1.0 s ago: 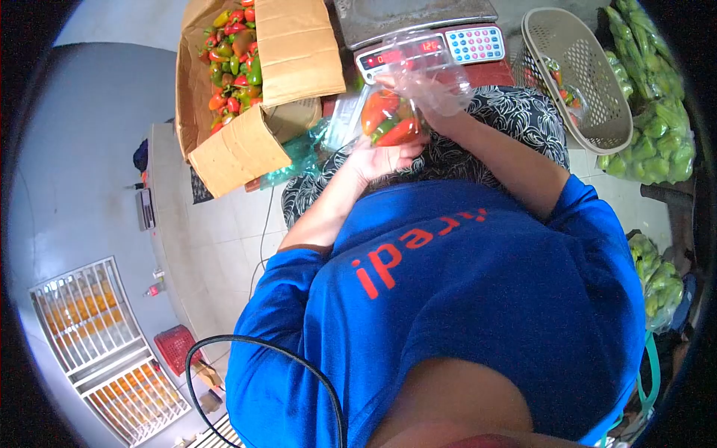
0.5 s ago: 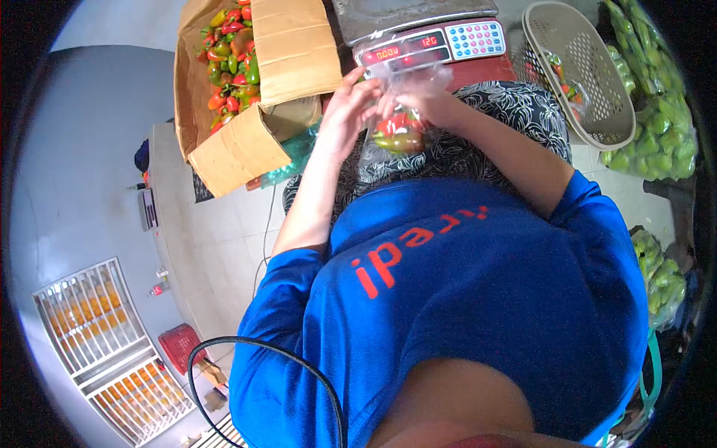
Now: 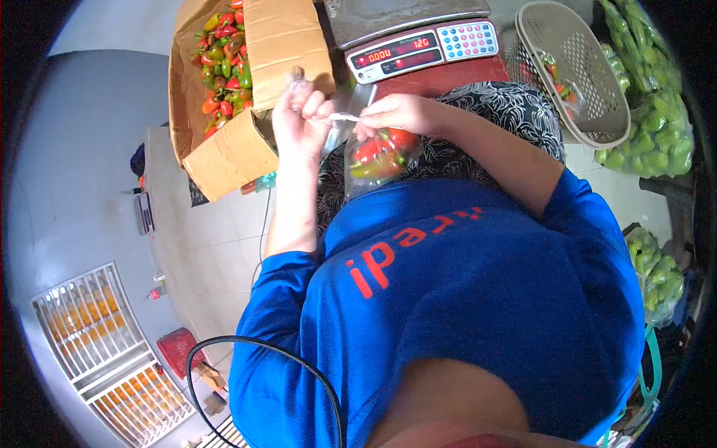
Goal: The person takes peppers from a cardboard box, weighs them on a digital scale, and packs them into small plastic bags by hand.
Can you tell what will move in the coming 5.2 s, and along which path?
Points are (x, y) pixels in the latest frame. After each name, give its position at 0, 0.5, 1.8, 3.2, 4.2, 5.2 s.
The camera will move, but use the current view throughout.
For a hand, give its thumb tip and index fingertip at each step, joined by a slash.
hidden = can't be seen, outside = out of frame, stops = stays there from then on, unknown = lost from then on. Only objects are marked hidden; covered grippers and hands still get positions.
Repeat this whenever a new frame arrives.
small clear plastic bag of peppers: (382, 152) (382, 138) (288, 7) (309, 67) (388, 116) (388, 123)
left hand: (290, 80)/(296, 70) (316, 77)/(321, 78) (205, 72)/(223, 60) (115, 106)/(142, 95) (364, 46)/(376, 60) (388, 109)/(388, 97)
right hand: (366, 124)/(364, 139) (382, 101)/(372, 112) (349, 3)/(268, 45) outside/(225, 23) (392, 124)/(382, 99) (396, 135)/(401, 120)

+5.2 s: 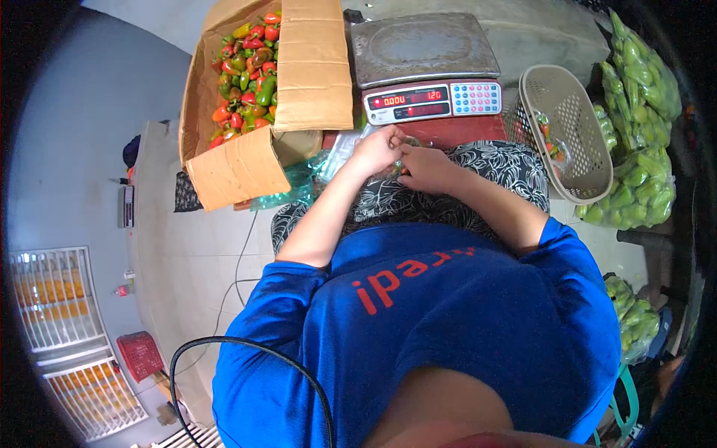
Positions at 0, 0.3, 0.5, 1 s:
right hand: (401, 178)/(408, 164) (399, 177)/(397, 157) (398, 177)/(394, 156) (400, 161)/(395, 160)

